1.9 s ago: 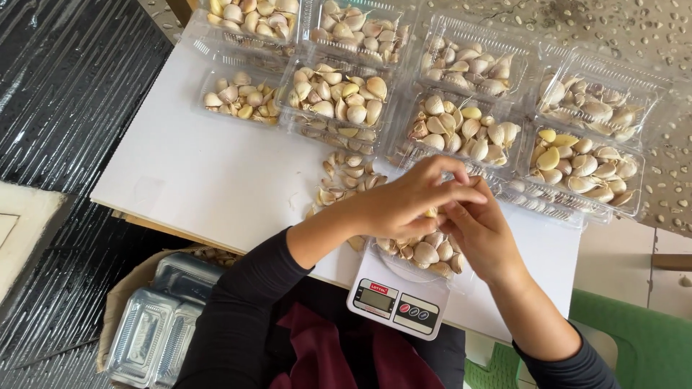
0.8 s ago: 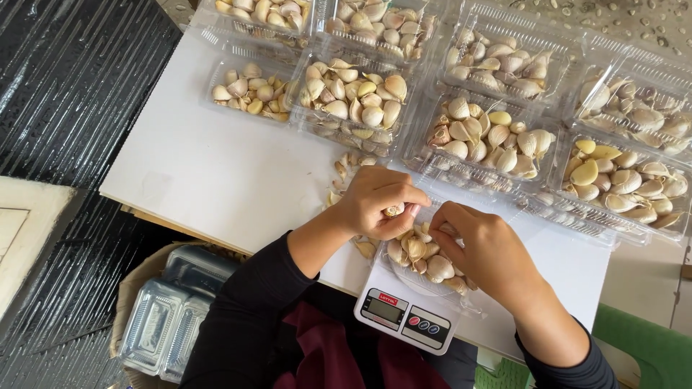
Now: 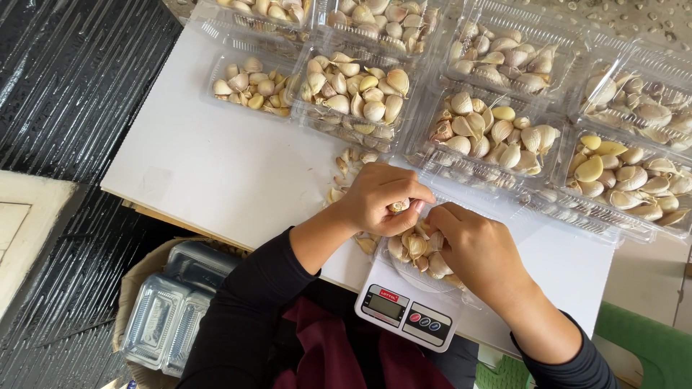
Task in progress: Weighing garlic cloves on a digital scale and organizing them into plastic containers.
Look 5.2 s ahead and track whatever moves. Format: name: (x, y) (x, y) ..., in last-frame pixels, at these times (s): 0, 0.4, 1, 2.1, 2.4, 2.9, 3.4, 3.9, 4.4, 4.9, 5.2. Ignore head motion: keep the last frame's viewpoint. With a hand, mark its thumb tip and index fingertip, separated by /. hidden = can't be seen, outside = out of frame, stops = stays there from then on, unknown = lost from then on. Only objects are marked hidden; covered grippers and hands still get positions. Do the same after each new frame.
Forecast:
left hand: (421, 199)/(435, 203) (421, 200)/(433, 205) (421, 200)/(436, 203) (424, 201)/(436, 206) (430, 207)/(441, 211) (426, 202)/(437, 206) (425, 199)/(436, 202) (421, 195)/(433, 198) (419, 194)/(433, 197) (421, 198)/(440, 187) (428, 208)/(445, 164)
right hand: (446, 227)/(441, 236) (440, 226)/(440, 227) (418, 259)/(417, 247) (445, 249)/(446, 243) (448, 235)/(439, 225) (433, 268)/(427, 253) (429, 276)/(418, 261) (423, 217)/(425, 220) (421, 221)/(418, 229) (442, 214)/(431, 205) (412, 224)/(408, 197)

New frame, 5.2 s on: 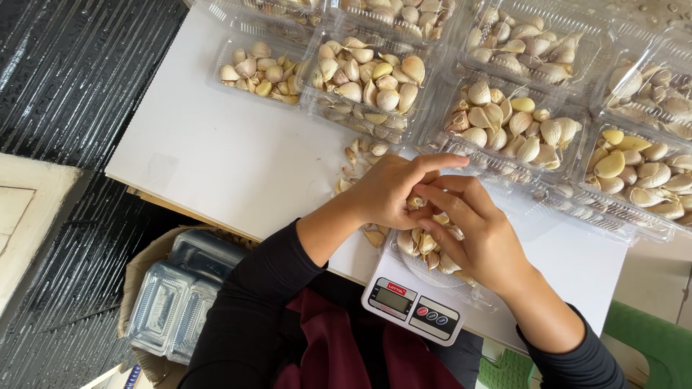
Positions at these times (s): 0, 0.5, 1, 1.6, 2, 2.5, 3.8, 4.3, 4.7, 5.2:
large white garlic clove: (416, 202) (431, 208) (414, 218) (406, 241) stops
handful of small garlic cloves: hidden hidden (373, 220) (373, 220) (373, 220) (373, 220) (373, 220) (357, 198) (358, 192) (354, 193)
left hand: (440, 202)/(462, 157) (453, 216)/(471, 164) (431, 160)/(444, 136) (432, 163)/(449, 145) (430, 165)/(447, 149) (429, 166)/(446, 154) (382, 249)/(387, 184) (374, 215)/(365, 183) (376, 227)/(359, 170) (368, 215)/(357, 173)
right hand: (424, 218)/(421, 191) (433, 216)/(442, 199) (426, 232)/(413, 227) (411, 239)/(406, 234) (400, 249)/(397, 240) (410, 244)/(404, 239) (422, 247)/(416, 239) (389, 186)/(384, 187) (390, 204)/(389, 171) (381, 181)/(377, 167)

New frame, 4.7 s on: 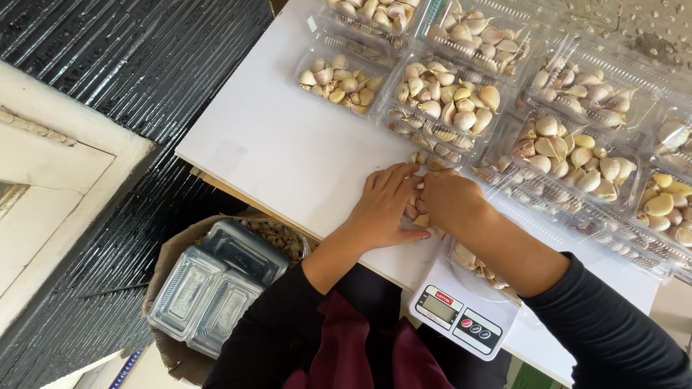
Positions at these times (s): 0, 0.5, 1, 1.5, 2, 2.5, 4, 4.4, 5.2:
handful of small garlic cloves: (417, 202) (414, 202) (410, 200) (412, 193) (407, 192) (432, 205) (496, 195) (495, 198) (493, 200)
left hand: (431, 237)/(421, 182) (423, 225)/(417, 184) (415, 211)/(412, 192) (409, 200)/(414, 193) (408, 189)/(410, 187) (435, 208)/(435, 204) (492, 199)/(488, 206) (491, 205)/(484, 207) (491, 208)/(483, 208)
right hand: (434, 219)/(437, 189) (431, 196)/(427, 183) (429, 201)/(424, 186) (428, 198)/(425, 183) (446, 200)/(443, 185) (507, 240)/(505, 238) (505, 274)/(496, 259) (510, 253)/(508, 239) (502, 250)/(505, 239)

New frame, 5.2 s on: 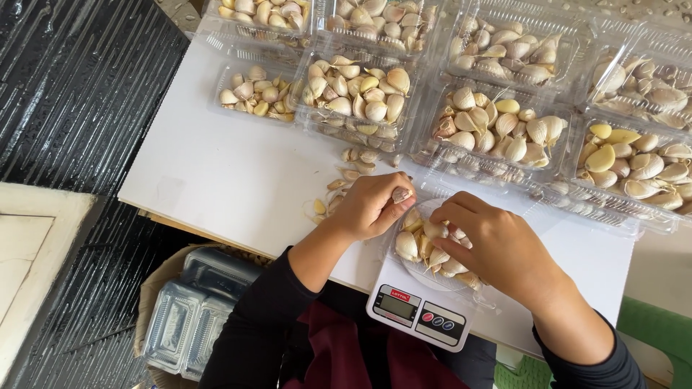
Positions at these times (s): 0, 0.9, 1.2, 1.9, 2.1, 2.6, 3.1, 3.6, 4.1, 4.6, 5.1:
left hand: (411, 199)/(409, 199) (414, 202)/(411, 207) (415, 204)/(412, 209) (428, 209)/(412, 211) (424, 215)/(414, 210) (431, 225)/(419, 219) (436, 232)/(432, 220) (437, 236)/(429, 223) (429, 213)/(427, 211) (422, 213)/(421, 200) (419, 216)/(434, 189)
right hand: (435, 239)/(437, 227) (435, 233)/(434, 226) (437, 236)/(437, 225) (419, 222)/(410, 214) (449, 224)/(452, 210) (456, 235)/(447, 235) (463, 236)/(463, 228) (477, 223)/(480, 239) (437, 241)/(436, 233) (435, 227)/(427, 211) (422, 216)/(418, 207)

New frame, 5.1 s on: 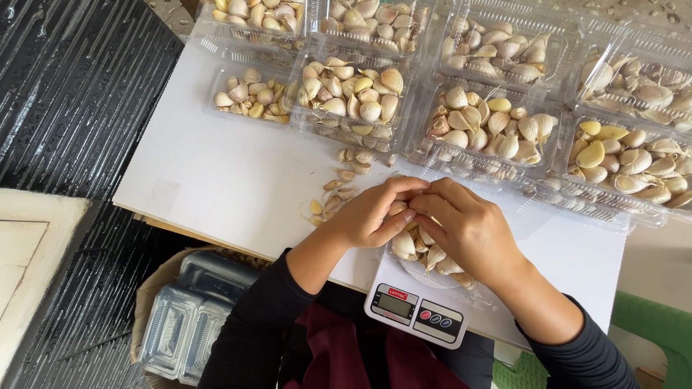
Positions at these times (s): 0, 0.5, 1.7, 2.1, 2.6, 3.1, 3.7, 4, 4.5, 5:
handful of small garlic cloves: (397, 206) (394, 202) hidden hidden hidden (395, 199) (400, 203) (396, 200) (390, 195) (395, 191)
small pale garlic clove: hidden hidden hidden hidden hidden hidden (407, 204) (410, 210) (461, 218) (451, 229)
left hand: (415, 214)/(429, 187) (407, 203)/(421, 183) (408, 195)/(424, 197) (407, 194)/(425, 196) (406, 196)/(423, 197) (393, 211)/(417, 186) (408, 204)/(425, 182) (412, 208)/(429, 184) (388, 206)/(417, 174) (389, 197)/(420, 174)
right hand: (418, 214)/(414, 204) (422, 211)/(417, 203) (430, 218)/(422, 216) (438, 221)/(423, 222) (434, 218)/(429, 216) (433, 205)/(425, 194) (419, 206)/(417, 198) (418, 208)/(412, 207) (461, 224)/(468, 220) (452, 234)/(454, 232)

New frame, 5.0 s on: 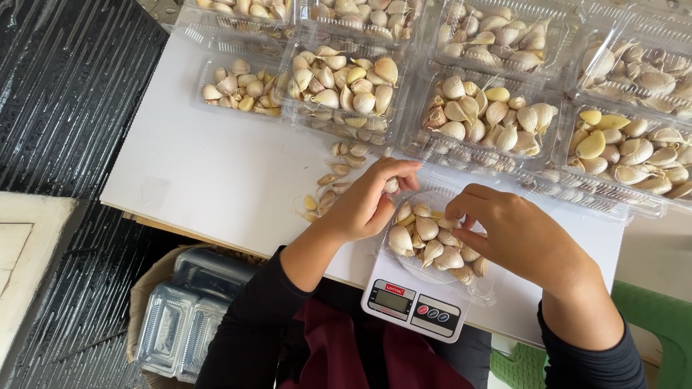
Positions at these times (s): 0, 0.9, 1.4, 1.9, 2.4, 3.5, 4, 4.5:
small white garlic clove: hidden (414, 195) (417, 206) (474, 257) (478, 263) (470, 260) stops
left hand: (384, 192)/(416, 168) (411, 202)/(429, 182) (415, 217)/(424, 173) (404, 196)/(415, 181) (407, 195)/(417, 181) (418, 196)/(427, 172) stops
right hand: (449, 229)/(452, 226) (442, 213)/(440, 197) (426, 207)/(414, 194) (479, 270)/(479, 256) (480, 271)/(475, 265) (471, 269)/(470, 253) (471, 272)/(469, 257) (470, 271)/(470, 262)

